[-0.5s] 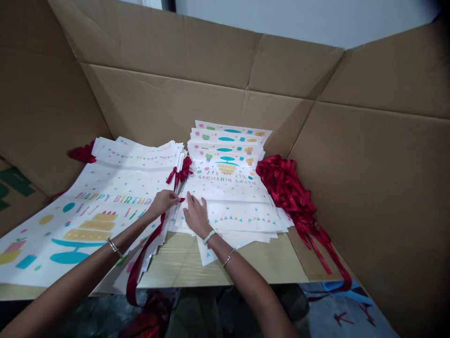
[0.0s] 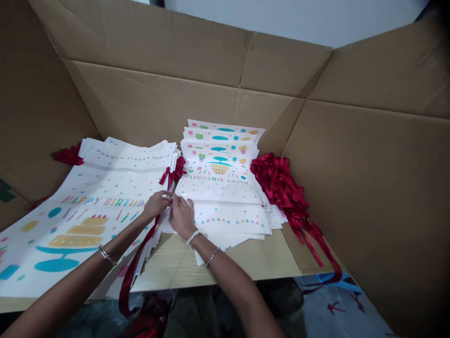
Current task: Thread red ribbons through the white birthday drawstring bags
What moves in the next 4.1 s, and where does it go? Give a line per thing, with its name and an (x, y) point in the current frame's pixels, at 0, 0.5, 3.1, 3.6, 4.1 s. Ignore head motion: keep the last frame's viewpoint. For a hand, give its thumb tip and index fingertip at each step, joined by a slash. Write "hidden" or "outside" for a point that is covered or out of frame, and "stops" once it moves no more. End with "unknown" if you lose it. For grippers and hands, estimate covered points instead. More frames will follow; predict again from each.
white birthday drawstring bag: (221, 186) (217, 188) hidden (204, 248) (204, 242)
red ribbon: (136, 258) (133, 257) hidden hidden (103, 212)
left hand: (173, 201)/(172, 197) (175, 212)/(176, 200) unknown
right hand: (173, 212)/(173, 194) (211, 208)/(206, 198) unknown

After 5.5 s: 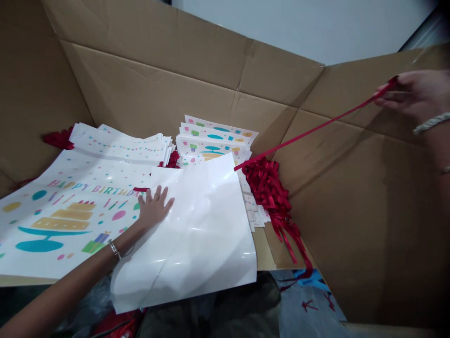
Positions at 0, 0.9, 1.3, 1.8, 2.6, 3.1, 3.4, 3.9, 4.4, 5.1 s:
white birthday drawstring bag: (193, 233) (160, 238) (159, 235) (161, 234) (161, 234) (161, 234) (159, 234) (148, 219) (147, 217) (153, 216)
red ribbon: (302, 136) (240, 193) (240, 193) (240, 193) (240, 193) (240, 193) (241, 192) (247, 195) stops
thin metal threading wire: hidden (246, 204) (245, 206) (245, 207) (246, 206) (246, 205) (247, 204) (256, 209) stops
right hand: (377, 85)/(341, 113) (209, 190)/(207, 190) (202, 190)/(203, 189) (203, 192)/(202, 191) (206, 190)/(204, 194) (206, 192)/(205, 195) (211, 189)/(211, 194) (224, 189)/(225, 193) stops

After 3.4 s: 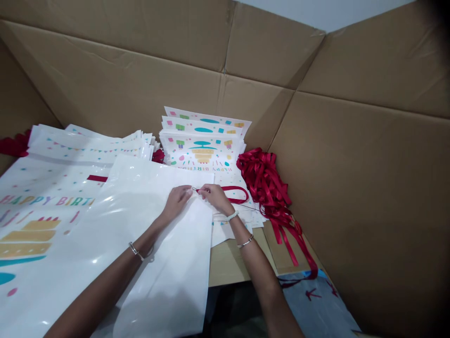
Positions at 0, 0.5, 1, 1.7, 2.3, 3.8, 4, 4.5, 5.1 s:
white birthday drawstring bag: (139, 250) (126, 233) (126, 231) (131, 229) (128, 230) (128, 231) (128, 232) (126, 235) (127, 236)
thin metal threading wire: (242, 206) (254, 210) (257, 210) (259, 212) (260, 213) (257, 203) (256, 202) (255, 200) (258, 204)
left hand: (193, 193)/(193, 190) (200, 192)/(195, 190) (205, 192)/(197, 193) (209, 195)/(201, 197) (207, 195)/(202, 197) (205, 193)/(202, 196) (205, 193)/(202, 197) (205, 193)/(202, 198) (199, 200)/(207, 196)
right hand: (199, 192)/(200, 197) (215, 190)/(216, 194) (215, 192)/(217, 196) (216, 191)/(217, 195) (217, 194)/(217, 198) (213, 198)/(215, 201) (213, 198)/(215, 200) (209, 194)/(209, 195) (207, 192)/(207, 191)

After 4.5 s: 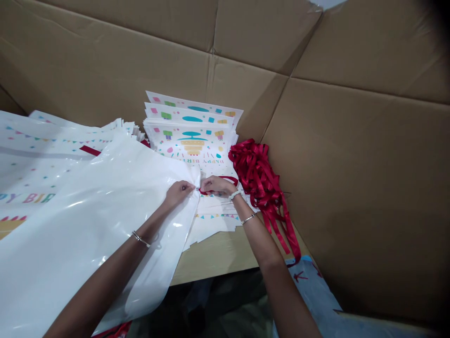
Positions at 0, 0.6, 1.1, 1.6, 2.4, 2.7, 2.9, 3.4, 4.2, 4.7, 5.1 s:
white birthday drawstring bag: (107, 233) (108, 233) (108, 236) (105, 239) (111, 239) (109, 240) (110, 239) (111, 239) (111, 239) (110, 240) (112, 243)
red ribbon: (226, 181) (224, 180) (223, 187) (209, 190) (210, 188) (206, 187) (210, 188) (219, 186) (220, 192) (215, 189) (210, 188)
thin metal threading wire: (245, 192) (248, 196) (249, 195) (231, 196) (231, 196) (231, 196) (231, 196) (231, 196) (231, 196) (231, 196) (226, 194)
left hand: (194, 186)/(192, 191) (188, 194)/(197, 190) (189, 196)/(199, 189) stops
right hand: (198, 187)/(198, 188) (196, 185)/(197, 184) (198, 188)/(199, 187) (205, 189)/(206, 184) (217, 188)/(217, 190) (208, 189)/(207, 190) (218, 191)/(218, 191) (234, 180)/(238, 183) (244, 194)/(241, 195) (235, 192)/(233, 194) unknown

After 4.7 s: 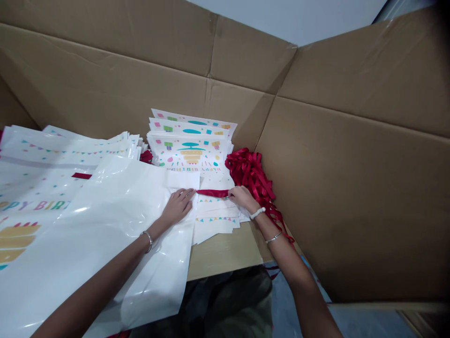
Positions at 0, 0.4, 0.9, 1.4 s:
red ribbon: (214, 193) (210, 192) (204, 191) (204, 191)
thin metal threading wire: (226, 199) (223, 198) (219, 197) (236, 205)

